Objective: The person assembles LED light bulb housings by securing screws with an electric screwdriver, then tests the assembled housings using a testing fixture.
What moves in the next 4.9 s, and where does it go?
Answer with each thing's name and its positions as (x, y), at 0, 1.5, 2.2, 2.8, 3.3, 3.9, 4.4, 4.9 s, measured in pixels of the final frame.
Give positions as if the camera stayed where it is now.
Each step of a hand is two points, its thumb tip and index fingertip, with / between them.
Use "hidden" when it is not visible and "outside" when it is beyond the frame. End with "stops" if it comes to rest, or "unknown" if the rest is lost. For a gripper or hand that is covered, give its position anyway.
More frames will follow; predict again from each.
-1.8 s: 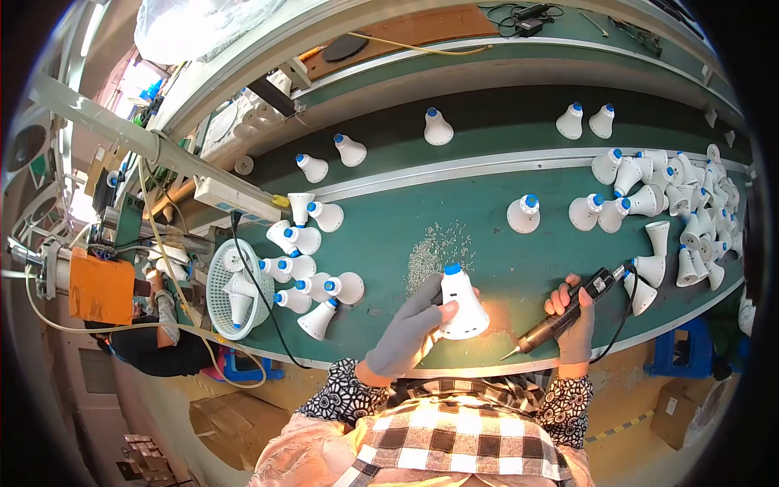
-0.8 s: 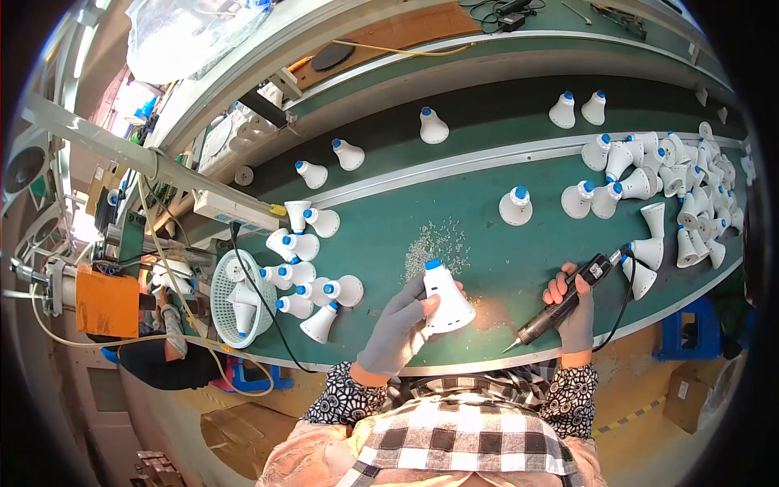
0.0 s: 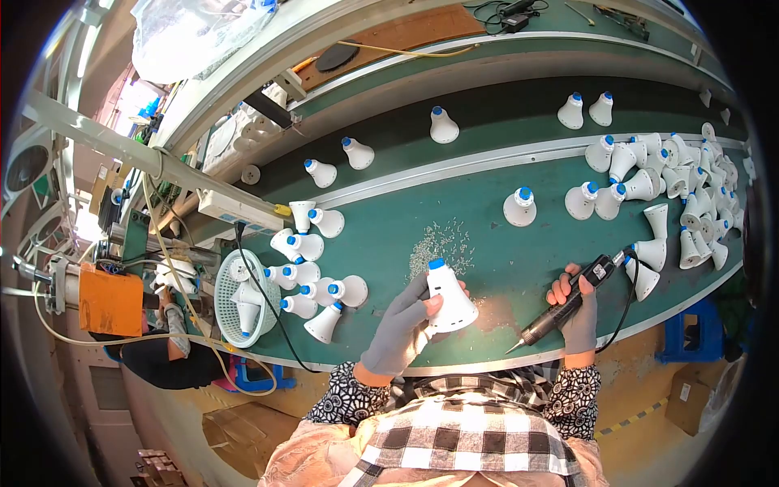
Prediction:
black electric screwdriver: (567, 303) (589, 287) (597, 286) (570, 303) stops
white bulb housing with blue cap: (449, 297) (524, 121) (580, 107) stops
white bulb housing with blue cap: hidden outside outside (432, 78) (465, 252) (466, 283) (474, 287) (460, 276)
left hand: (439, 297)/(454, 279) (529, 122)/(511, 101) outside (419, 1)/(492, 21) (459, 241)/(481, 235) (463, 277)/(474, 260) (466, 282)/(485, 267) (450, 269)/(467, 256)

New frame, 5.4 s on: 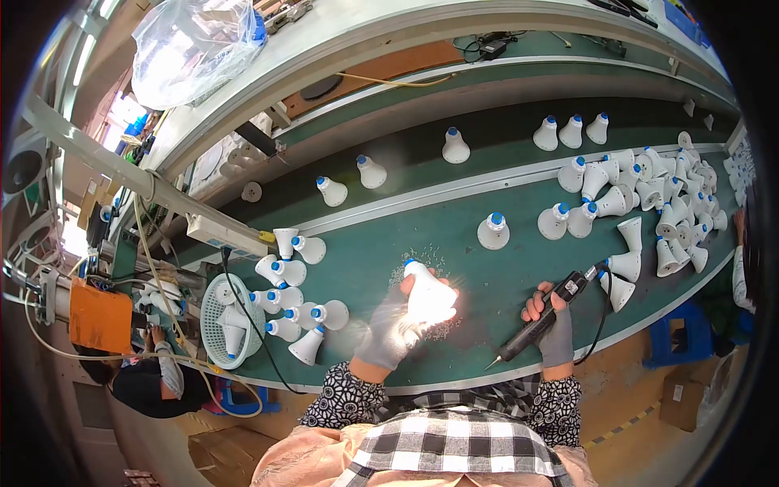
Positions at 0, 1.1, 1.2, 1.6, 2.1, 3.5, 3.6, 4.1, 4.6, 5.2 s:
black electric screwdriver: (543, 317) (543, 316) (543, 316) (543, 317) (546, 312) (541, 317) (541, 316) (543, 315) (542, 317) (571, 300)
white bulb housing with blue cap: (428, 292) (420, 291) (420, 290) (500, 170) (549, 140) stops
white bulb housing with blue cap: (455, 146) (455, 146) (455, 146) (455, 146) (455, 146) (353, 246) (327, 286) stops
white bulb housing with blue cap: (371, 172) (371, 172) (371, 172) (371, 172) (371, 172) (371, 172) (371, 172) (392, 165) (331, 257) (331, 257)
white bulb housing with blue cap: (331, 191) (331, 191) (331, 191) (331, 191) (331, 191) (331, 191) (331, 191) (346, 184) (353, 181) (356, 240)
left hand: (408, 280)/(429, 274) (399, 273)/(434, 274) (398, 273)/(434, 274) (507, 174)/(504, 162) (516, 143)/(496, 116) (364, 245)/(344, 231) (356, 249)/(336, 228) (387, 174)/(390, 162) (355, 184)/(355, 168) (451, 137)/(447, 96)

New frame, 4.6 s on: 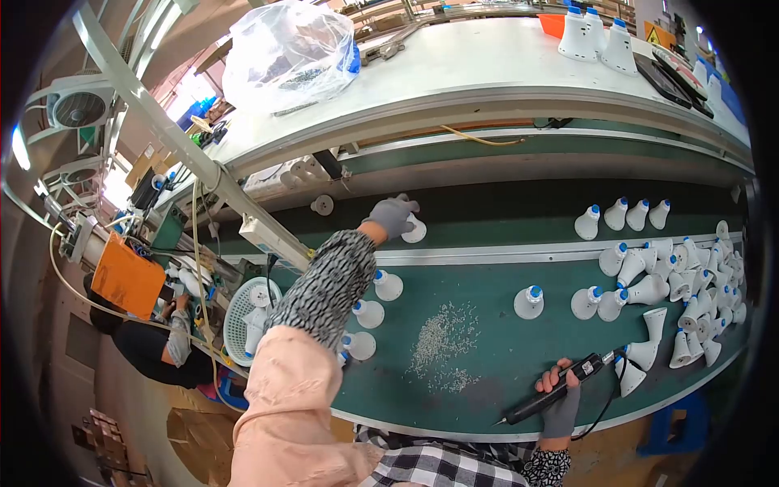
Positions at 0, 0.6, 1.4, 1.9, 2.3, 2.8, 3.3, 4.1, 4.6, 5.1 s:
black electric screwdriver: (554, 390) (584, 379) (576, 383) (554, 391) stops
white bulb housing with blue cap: (577, 35) (577, 35) (582, 29) (513, 279) (490, 319) (486, 366) (472, 363) (468, 355) (465, 354) (460, 354)
white bulb housing with blue cap: (413, 228) (402, 282) stops
left hand: (412, 229)/(415, 214) (520, 226)/(525, 186) (599, 47)/(579, 19) (486, 244)/(526, 253) (473, 294)/(505, 304) (486, 365)/(499, 355) (468, 354)/(485, 360) (462, 348)/(478, 353) (455, 343)/(474, 353) (452, 343)/(471, 351)

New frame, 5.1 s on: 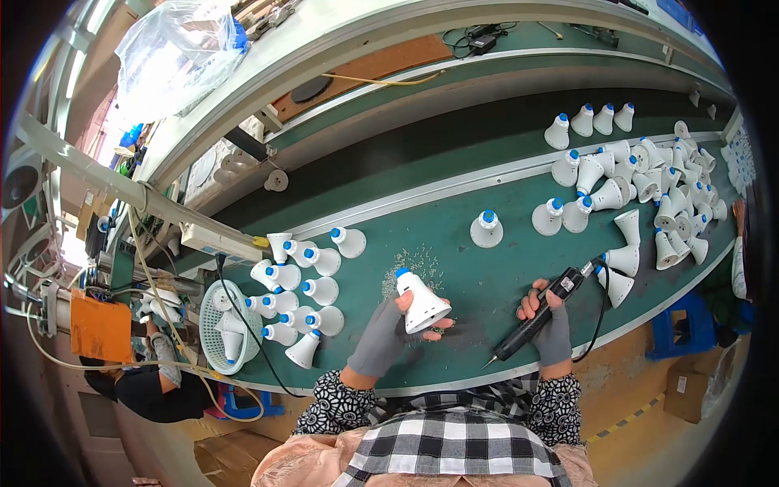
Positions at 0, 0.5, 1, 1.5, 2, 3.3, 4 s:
black electric screwdriver: (538, 315) (541, 316) (568, 293) (567, 298) (539, 321) (538, 315) (538, 314)
white bulb housing with blue cap: (420, 301) (460, 150) (530, 134) stops
white bulb housing with blue cap: outside outside outside outside (569, 46) (428, 299) (425, 301)
left hand: (407, 290)/(434, 295) (468, 153)/(458, 145) (584, 98)/(578, 56) outside (540, 22)/(576, 37) (430, 297)/(432, 272) (416, 292)/(431, 279)

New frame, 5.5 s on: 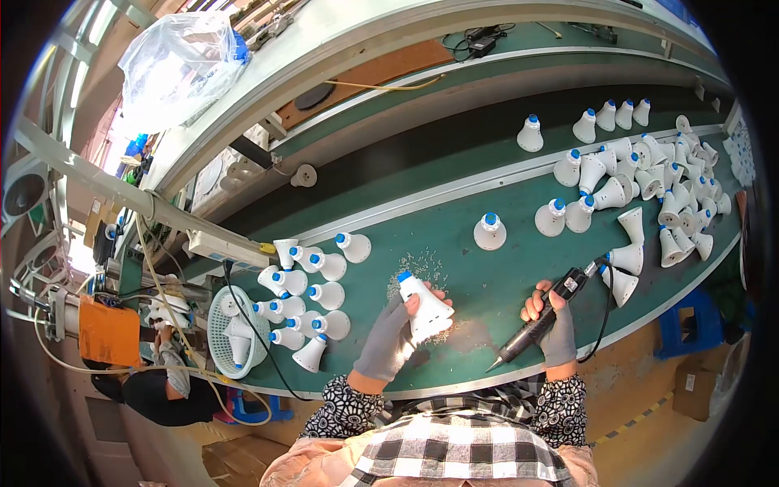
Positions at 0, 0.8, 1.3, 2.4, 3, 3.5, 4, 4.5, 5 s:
black electric screwdriver: (543, 315) (543, 316) (546, 316) hidden (565, 296) (543, 316) stops
white bulb housing with blue cap: (424, 304) (421, 305) (442, 196) (532, 190) stops
white bulb housing with blue cap: outside outside outside hidden outside (470, 299) (453, 317) (438, 317) (428, 307)
left hand: (414, 296)/(428, 286) (410, 296)/(426, 286) (456, 197)/(453, 181) unknown

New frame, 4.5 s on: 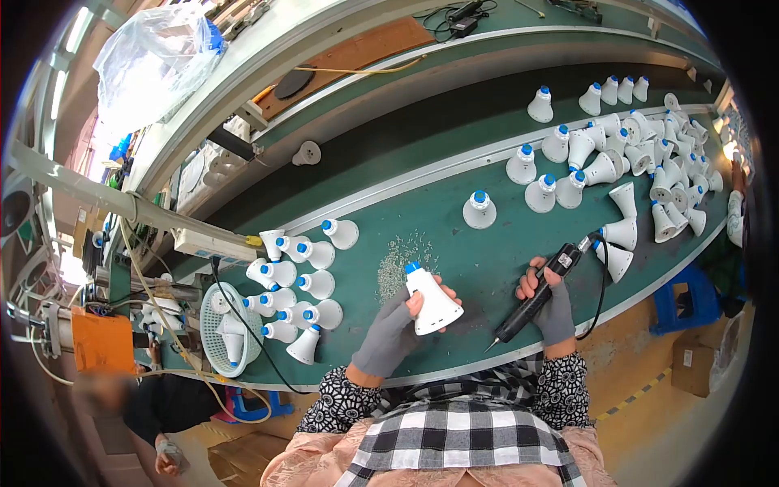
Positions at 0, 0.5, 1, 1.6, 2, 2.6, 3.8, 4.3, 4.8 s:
black electric screwdriver: (538, 293) (539, 294) (540, 293) (540, 293) (539, 294) (541, 294) hidden (589, 269) (543, 289)
white bulb housing with blue cap: (431, 300) (420, 290) (413, 288) (407, 286) (403, 284) (472, 168) hidden (516, 172) (516, 172)
white bulb housing with blue cap: hidden hidden hidden hidden hidden hidden hidden (655, 21) (505, 274)
left hand: (417, 291)/(440, 279) (403, 283)/(426, 274) (396, 280)/(416, 269) (388, 276)/(407, 267) (381, 273)/(404, 264) (481, 170)/(469, 154) unknown

